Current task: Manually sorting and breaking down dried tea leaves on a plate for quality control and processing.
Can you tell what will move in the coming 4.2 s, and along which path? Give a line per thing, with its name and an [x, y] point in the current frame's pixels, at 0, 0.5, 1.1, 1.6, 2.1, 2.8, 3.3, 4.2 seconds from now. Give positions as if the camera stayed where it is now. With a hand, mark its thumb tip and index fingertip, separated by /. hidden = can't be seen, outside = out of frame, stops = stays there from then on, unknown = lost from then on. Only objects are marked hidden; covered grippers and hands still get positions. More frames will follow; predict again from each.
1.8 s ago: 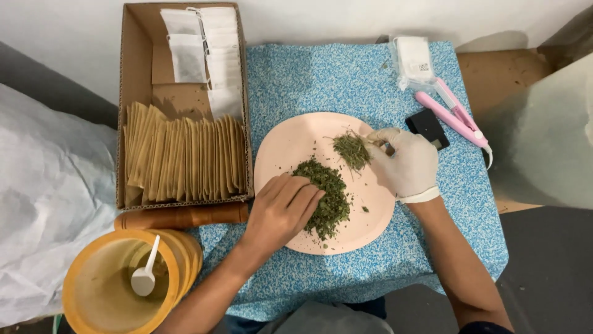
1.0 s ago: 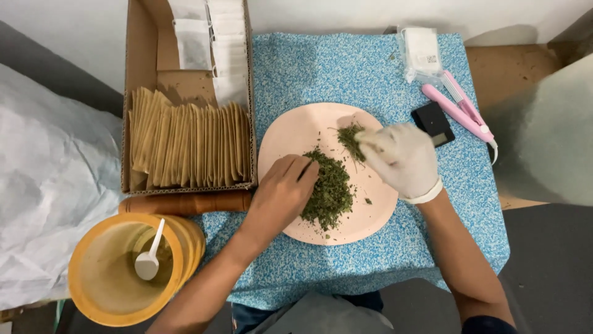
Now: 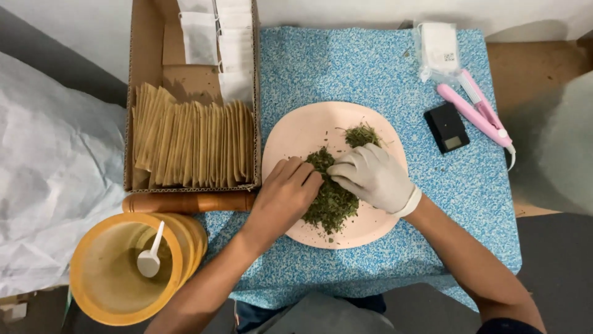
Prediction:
left hand: [318, 178]/[314, 182] [309, 176]/[321, 174] [316, 170]/[314, 170] [323, 178]/[324, 177] [321, 178]/[325, 177] [321, 178]/[325, 178] [320, 173]/[320, 172] [320, 173]/[320, 171]
right hand: [330, 176]/[331, 172] [329, 179]/[332, 176] [327, 192]/[327, 187] [331, 184]/[331, 168] [330, 180]/[328, 172] [330, 177]/[333, 174] [330, 177]/[330, 170] [372, 137]/[377, 137]

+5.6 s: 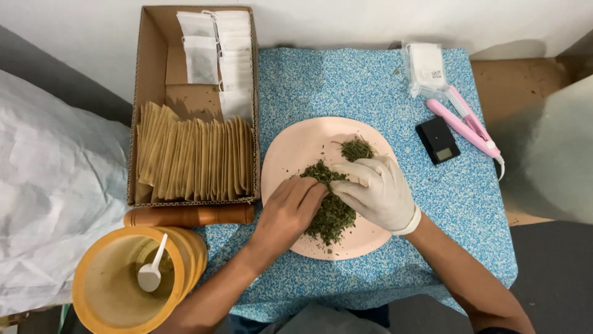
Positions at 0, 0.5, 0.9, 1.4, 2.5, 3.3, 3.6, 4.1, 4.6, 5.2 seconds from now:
left hand: [324, 189]/[324, 186] [320, 186]/[318, 188] [317, 186]/[312, 190] [317, 200]/[325, 192] [322, 195]/[327, 191] [320, 189]/[322, 188] [324, 194]/[327, 192] stops
right hand: [337, 182]/[337, 183] [363, 145]/[369, 146] [369, 145]/[374, 145] [353, 157]/[353, 150] [325, 199]/[328, 194] [331, 193]/[329, 190] [335, 186]/[333, 183] [331, 192]/[330, 185] [332, 188]/[332, 180] [332, 199]/[327, 180]

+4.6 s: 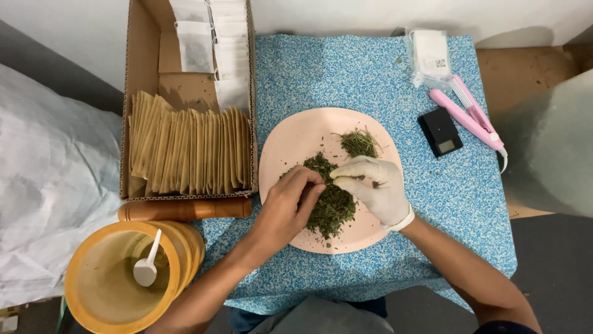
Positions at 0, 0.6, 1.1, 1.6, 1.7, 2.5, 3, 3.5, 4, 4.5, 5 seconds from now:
left hand: [322, 185]/[324, 188] [323, 186]/[325, 188] [328, 188]/[328, 188] [326, 187]/[327, 188] [325, 186]/[325, 187] [326, 187]/[326, 185] [321, 185]/[321, 183] [318, 185]/[320, 178] [315, 190]/[325, 181] [328, 199]/[330, 188] [329, 196]/[331, 191]
right hand: [332, 182]/[332, 174] [332, 193]/[326, 174] [329, 184]/[329, 181] [332, 180]/[331, 176] [336, 177]/[334, 171] [331, 185]/[331, 181] [349, 155]/[351, 155] [373, 138]/[375, 139] [346, 169]/[337, 170] [336, 194]/[336, 186] [332, 195]/[335, 189]

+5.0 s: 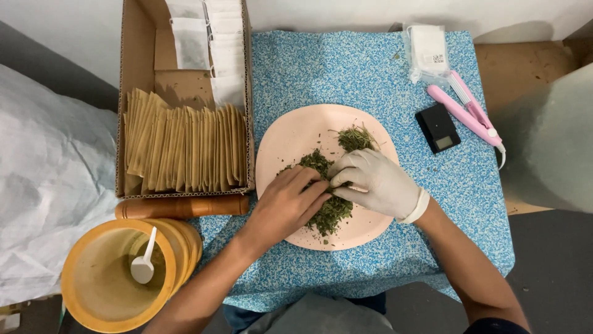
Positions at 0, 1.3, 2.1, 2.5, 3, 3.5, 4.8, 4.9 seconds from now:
left hand: [327, 192]/[329, 187] [322, 189]/[321, 190] [320, 186]/[319, 190] [319, 185]/[316, 192] [303, 181]/[312, 170] [327, 192]/[329, 181] [325, 191]/[324, 193] [324, 190]/[324, 193]
right hand: [331, 191]/[333, 185] [330, 190]/[327, 186] [329, 183]/[327, 178] [367, 142]/[369, 138] [363, 140]/[367, 137] [337, 179]/[339, 176] [329, 191]/[333, 188] [329, 190]/[334, 187]

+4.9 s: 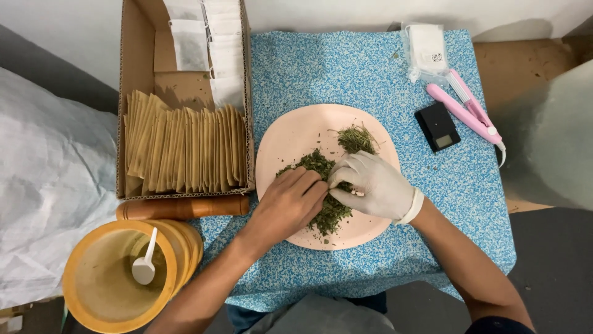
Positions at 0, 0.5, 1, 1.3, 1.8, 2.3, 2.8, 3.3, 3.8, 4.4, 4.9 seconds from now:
left hand: [323, 190]/[323, 192] [319, 188]/[322, 192] [322, 185]/[324, 192] [321, 187]/[320, 190] [326, 187]/[329, 177] [325, 186]/[331, 184] [321, 185]/[325, 185] [312, 179]/[315, 188] [325, 184]/[329, 178] [323, 184]/[326, 182] [322, 185]/[323, 187]

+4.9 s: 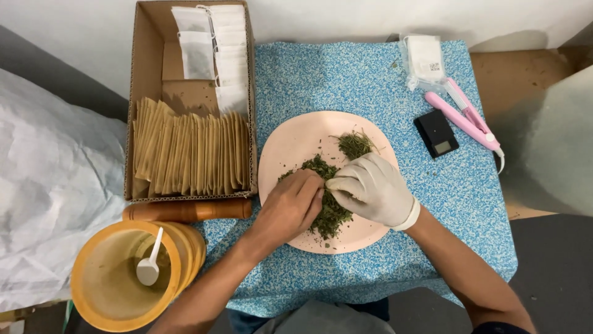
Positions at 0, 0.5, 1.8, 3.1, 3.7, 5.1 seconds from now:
left hand: [322, 189]/[323, 191] [323, 192]/[326, 192] [323, 191]/[321, 196] [317, 185]/[318, 186] [315, 184]/[314, 179] [304, 183]/[310, 175]
right hand: [331, 187]/[331, 185] [332, 185]/[330, 184] [369, 143]/[372, 144] [331, 176]/[335, 178] [365, 141]/[367, 142] [328, 173]/[328, 167]

